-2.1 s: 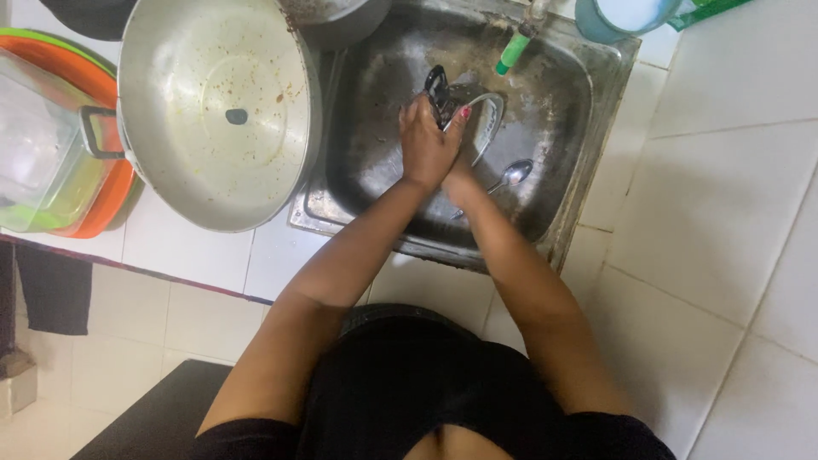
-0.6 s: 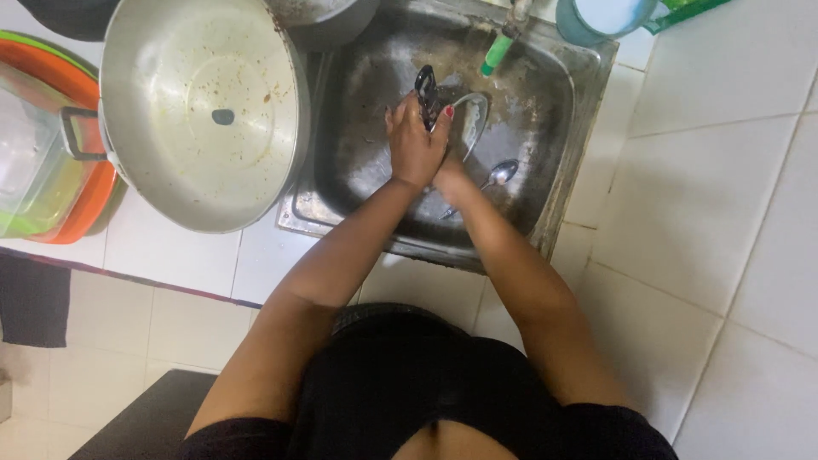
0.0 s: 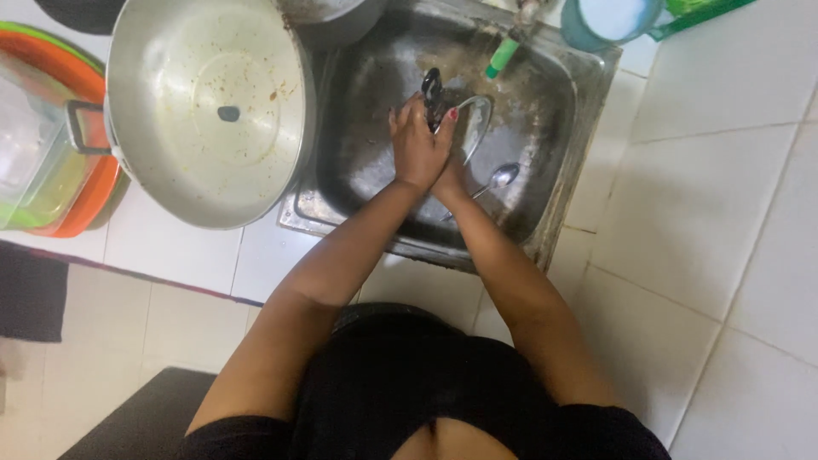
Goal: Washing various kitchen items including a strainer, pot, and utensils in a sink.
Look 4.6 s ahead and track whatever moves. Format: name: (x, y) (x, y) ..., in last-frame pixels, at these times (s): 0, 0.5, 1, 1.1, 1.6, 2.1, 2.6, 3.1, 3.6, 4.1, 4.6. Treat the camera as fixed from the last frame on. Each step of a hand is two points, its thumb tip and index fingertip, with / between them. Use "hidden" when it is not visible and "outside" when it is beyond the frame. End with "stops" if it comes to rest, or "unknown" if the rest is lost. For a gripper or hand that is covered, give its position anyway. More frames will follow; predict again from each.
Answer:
small steel saucepan with black handle: (456, 130) (453, 136) (452, 139) (454, 140) (457, 141) (458, 162) (445, 187) (448, 185) (449, 184) (449, 187) (443, 189)
green scouring sponge: hidden (492, 160) (624, 43) outside (603, 5) (617, 3) stops
left hand: (453, 118)/(423, 98) (452, 111)/(418, 93) (435, 129)/(411, 97) (433, 130)/(414, 102) (439, 128)/(420, 99) (447, 126)/(433, 98) (458, 149)/(454, 118) (464, 157)/(469, 117) (465, 155)/(472, 119) (470, 155)/(475, 129) (461, 155)/(467, 132)
right hand: (424, 150)/(424, 143) (519, 155)/(497, 143) (612, 60)/(640, 23) (631, 18)/outside outside outside outside outside outside (476, 71)/(472, 75) (479, 13)/(466, 49)

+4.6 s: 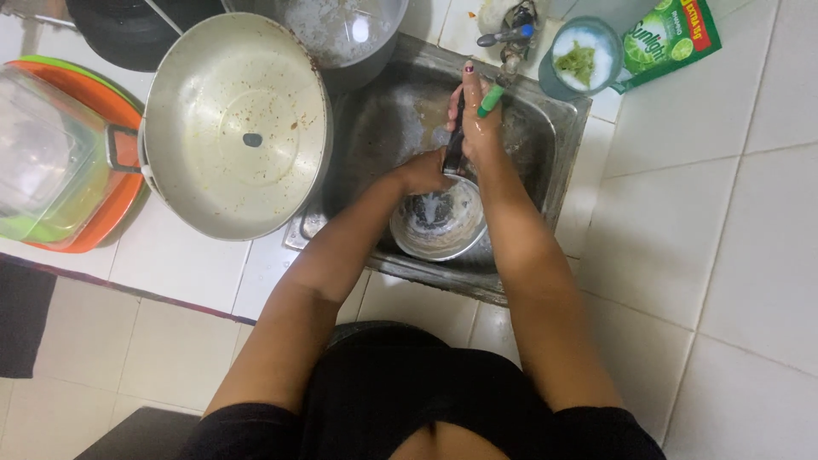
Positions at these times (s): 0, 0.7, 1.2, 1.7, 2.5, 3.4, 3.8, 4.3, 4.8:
small steel saucepan with black handle: (438, 215) (440, 212) (441, 211) (438, 212) (441, 217) (437, 212) (445, 216) (462, 204) (467, 199)
left hand: (454, 185)/(459, 166) (456, 187)/(465, 167) (455, 188)/(466, 167) (458, 190)/(463, 165) (458, 192)/(453, 175) (457, 188)/(461, 157) (463, 187)/(461, 180) (498, 185)/(498, 176) (484, 112)/(488, 123)
right hand: (470, 67)/(459, 95) (467, 68)/(461, 89) (455, 83)/(457, 94) (459, 114)/(466, 107) (471, 90)/(460, 123) (444, 125)/(449, 126) (447, 156)/(458, 155) (493, 160)/(492, 158) (512, 163)/(511, 164)

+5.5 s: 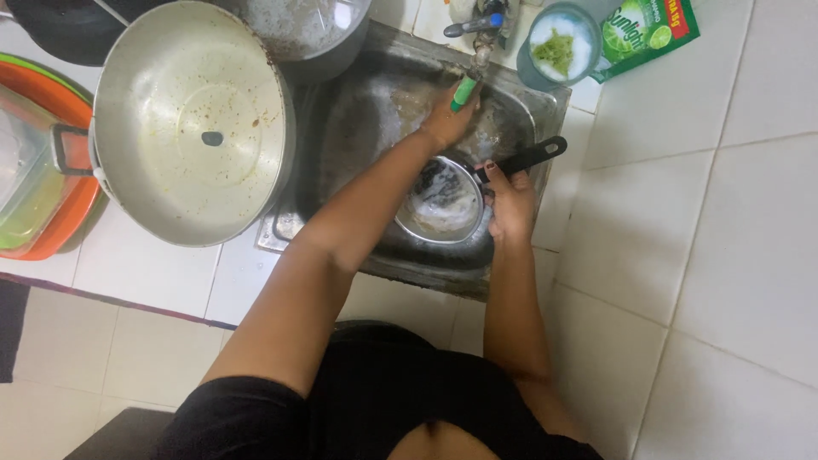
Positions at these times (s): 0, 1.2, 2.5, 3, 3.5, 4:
small steel saucepan with black handle: (440, 198) (427, 145) (425, 153) (435, 159) stops
metal tap lever with blue cap: (473, 26) (473, 26) (473, 26) (466, 31) (463, 27) (488, 19)
left hand: (479, 92)/(476, 100) (415, 150)/(416, 114) (408, 192)/(414, 189) (415, 211)/(417, 187) (413, 212)/(415, 186) (411, 217)/(410, 182)
right hand: (488, 164)/(490, 166) (449, 149)/(458, 134) (437, 200)/(429, 179) (442, 52)/(463, 15) (441, 43)/(455, 12) (502, 93)/(508, 68)

